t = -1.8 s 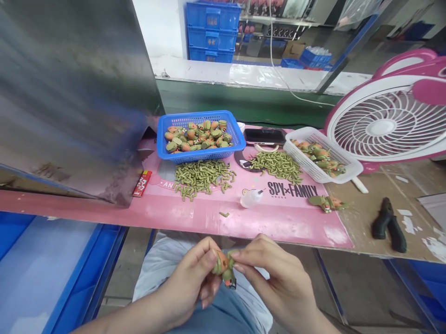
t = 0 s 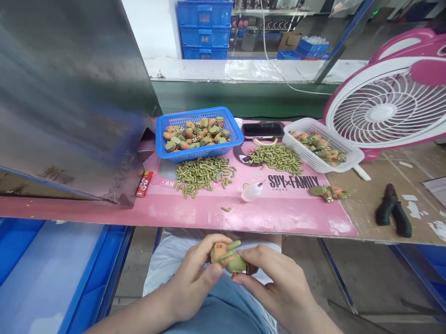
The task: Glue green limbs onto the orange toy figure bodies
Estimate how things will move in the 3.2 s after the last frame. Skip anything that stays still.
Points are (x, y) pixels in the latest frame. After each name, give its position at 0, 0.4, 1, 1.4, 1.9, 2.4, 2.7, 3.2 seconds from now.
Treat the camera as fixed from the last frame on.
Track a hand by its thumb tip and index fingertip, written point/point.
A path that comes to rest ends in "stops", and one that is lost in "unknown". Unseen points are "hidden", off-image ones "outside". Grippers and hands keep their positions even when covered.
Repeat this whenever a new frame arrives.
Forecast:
small green toy limb: (233, 246) (234, 261) (237, 266) (237, 261) (236, 260) (223, 239) (226, 235) (244, 255)
left hand: (224, 261)/(234, 247) (222, 271)/(230, 243) (229, 270)/(232, 245) (227, 272)/(233, 249) (229, 270)/(233, 250) (218, 252)/(228, 241) (221, 256)/(235, 240) (232, 277)/(233, 256)
right hand: (236, 274)/(235, 262) (240, 274)/(236, 257) (247, 265)/(240, 265) (244, 261)/(241, 263) (249, 261)/(243, 254) (232, 282)/(231, 253) (235, 266)/(233, 251) (248, 252)/(241, 248)

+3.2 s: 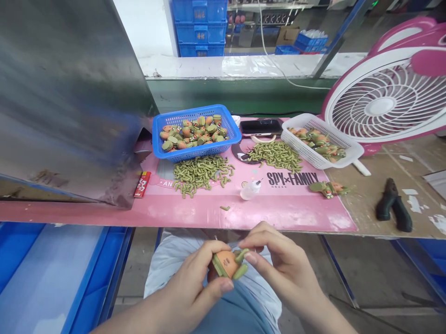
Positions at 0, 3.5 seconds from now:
left hand: (230, 278)/(232, 256) (187, 116)/(184, 117)
right hand: (246, 252)/(239, 248) (275, 201)/(289, 178)

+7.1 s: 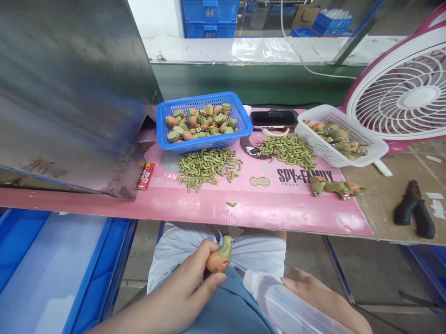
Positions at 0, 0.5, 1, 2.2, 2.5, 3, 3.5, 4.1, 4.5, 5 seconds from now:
orange and green toy figure: (220, 257) (220, 257) (203, 239) (202, 236) (218, 246) (221, 243) (224, 241) (231, 248) (230, 253) (229, 256)
translucent glue bottle: hidden (286, 306) hidden (253, 212) (267, 243) (266, 248) (272, 248) (263, 243) (264, 251) (266, 254)
small green toy limb: hidden hidden hidden hidden (230, 253) (231, 249) (234, 249) (241, 262) (242, 270) (243, 275)
left hand: (222, 272)/(223, 266) (222, 272)/(223, 264) (207, 247)/(207, 247) (209, 241)/(211, 239) (224, 256)/(218, 264) (225, 254)/(227, 257) (227, 253)/(231, 253) (236, 259)/(230, 264) (239, 271)/(236, 268) (235, 277)/(237, 263)

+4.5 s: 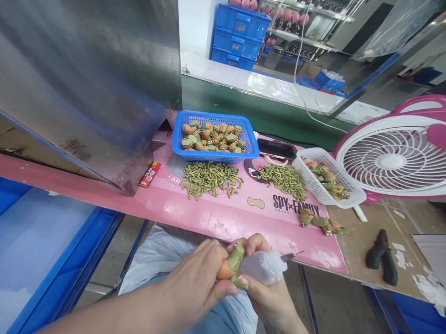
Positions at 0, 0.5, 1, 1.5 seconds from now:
orange and green toy figure: (230, 264) (230, 267) (256, 292) (227, 271)
translucent glue bottle: (263, 267) (265, 270) (283, 265) (273, 255)
small green toy limb: (240, 283) (241, 288) (241, 292) (241, 298)
left hand: (240, 283)/(232, 281) (238, 286)/(234, 276) (242, 302)/(231, 322) (237, 309)/(233, 276)
right hand: (242, 279)/(250, 257) (240, 282)/(250, 259) (269, 269)/(270, 252) (277, 255)/(261, 238)

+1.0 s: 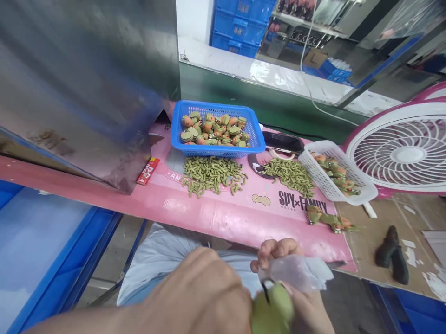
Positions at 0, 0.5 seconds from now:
orange and green toy figure: (270, 311) (236, 286)
translucent glue bottle: (298, 274) (285, 262)
small green toy limb: (252, 309) (254, 320)
left hand: (256, 326)/outside outside/(243, 290)
right hand: (283, 280)/(282, 258) (291, 262)/(270, 241)

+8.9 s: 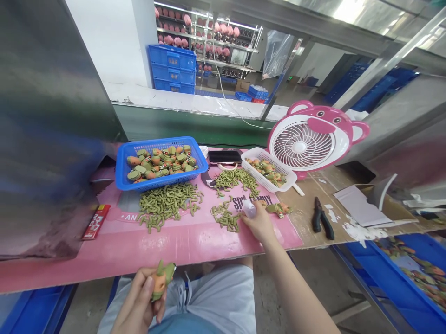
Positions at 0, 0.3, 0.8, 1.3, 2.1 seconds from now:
orange and green toy figure: (160, 281) (186, 279) (196, 277) (197, 276) (190, 282)
translucent glue bottle: (249, 209) (252, 217) (211, 244) (207, 251) (226, 232)
small green toy limb: hidden (232, 225) (193, 266) (195, 268) (191, 265)
left hand: (156, 271)/(164, 276) (181, 261)/(183, 273) (190, 249)/(194, 272) (190, 249)/(194, 275) (197, 274)/(183, 274)
right hand: (242, 213)/(249, 209) (231, 223)/(242, 216) (198, 262)/(203, 244) (202, 262)/(200, 252) (205, 251)/(212, 236)

